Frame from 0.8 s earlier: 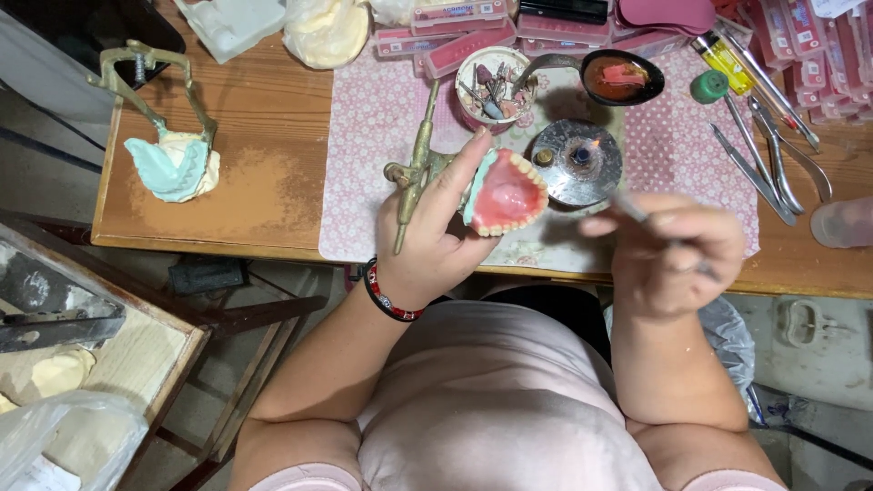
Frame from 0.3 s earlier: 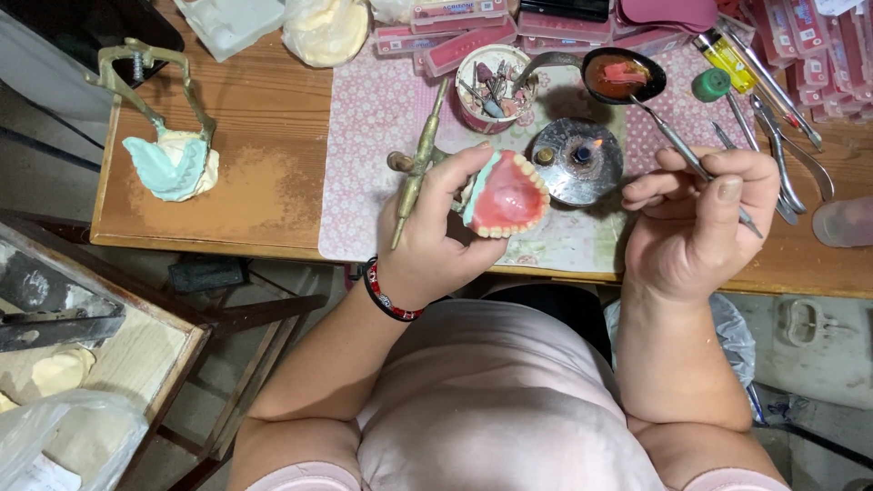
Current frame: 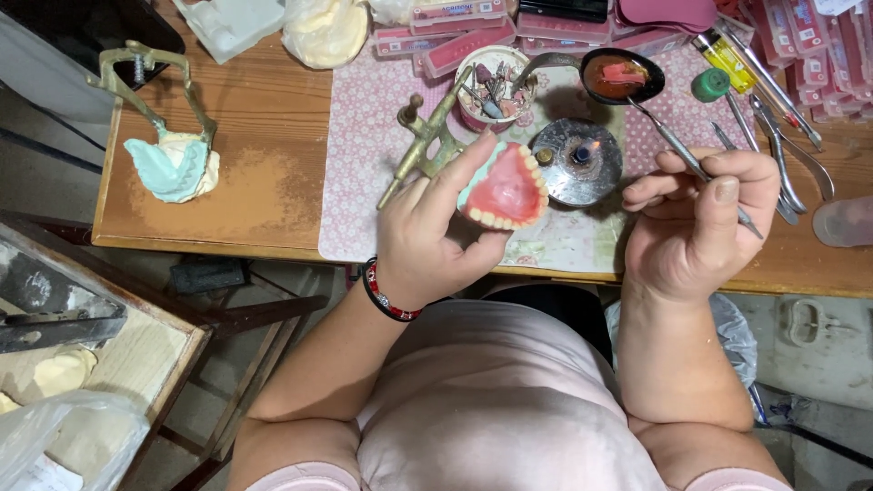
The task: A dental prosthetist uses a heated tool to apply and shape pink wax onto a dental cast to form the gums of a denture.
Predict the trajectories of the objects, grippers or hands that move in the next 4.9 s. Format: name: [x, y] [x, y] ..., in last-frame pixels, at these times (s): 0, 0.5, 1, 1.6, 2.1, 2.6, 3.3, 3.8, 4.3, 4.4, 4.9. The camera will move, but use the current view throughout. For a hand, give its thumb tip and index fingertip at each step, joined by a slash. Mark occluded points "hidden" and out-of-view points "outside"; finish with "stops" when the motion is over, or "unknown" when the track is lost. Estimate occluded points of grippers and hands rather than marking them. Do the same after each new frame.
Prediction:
pink wax denture on cast with brass articulator: [484, 177] [477, 186] [468, 182] [473, 178] [495, 197] [507, 209] [509, 213] stops
metal wax spatula: [694, 166] [693, 172] [693, 174] [728, 113] [731, 116] [633, 199] [613, 205] [620, 204] [630, 203] [625, 206] [618, 221]
left hand: [481, 227]/[489, 148] [515, 234]/[464, 167] [499, 223]/[445, 166] [499, 227]/[463, 158] [509, 253]/[488, 181] [514, 265]/[502, 191] [522, 263]/[504, 195] [517, 267]/[504, 196] stops
right hand: [722, 180]/[716, 170] [715, 185]/[711, 172] [716, 186]/[714, 173] [770, 102]/[742, 108] [773, 110]/[743, 114] [684, 180]/[653, 186] [646, 195]/[630, 193] [658, 187]/[637, 192] [674, 183]/[649, 190] [668, 187]/[643, 193] [655, 205]/[634, 211]

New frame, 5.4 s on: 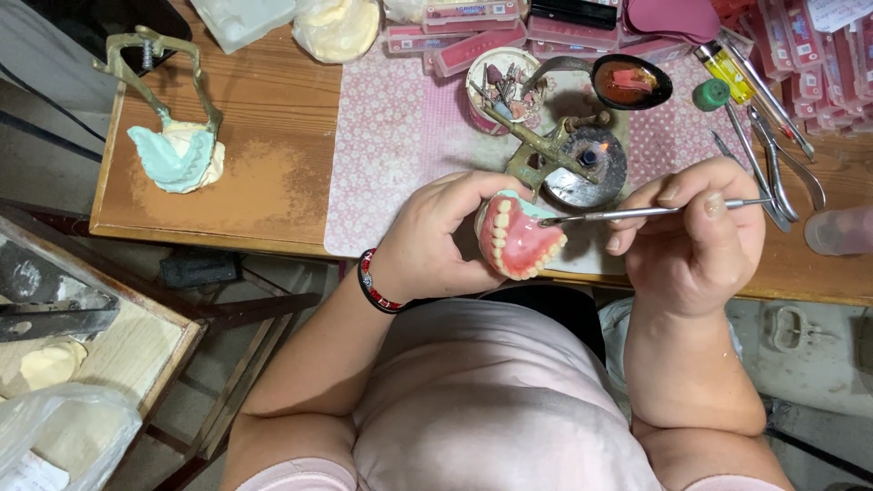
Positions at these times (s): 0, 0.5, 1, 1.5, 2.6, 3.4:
pink wax denture on cast with brass articulator: [527, 214] [524, 211] [509, 190] [499, 190] [495, 193] [517, 262]
metal wax spatula: [657, 211] [677, 211] [745, 120] [751, 141] [610, 184] [624, 203]
left hand: [526, 267]/[520, 195] [526, 265]/[521, 193] [516, 245]/[504, 170] [514, 242]/[495, 171] [513, 238]/[468, 179] [461, 264]/[536, 182]
right hand: [699, 196]/[669, 201] [726, 193]/[693, 200] [798, 120]/[764, 121] [812, 149]/[772, 141] [476, 283]/[564, 241] [540, 303]/[610, 267]

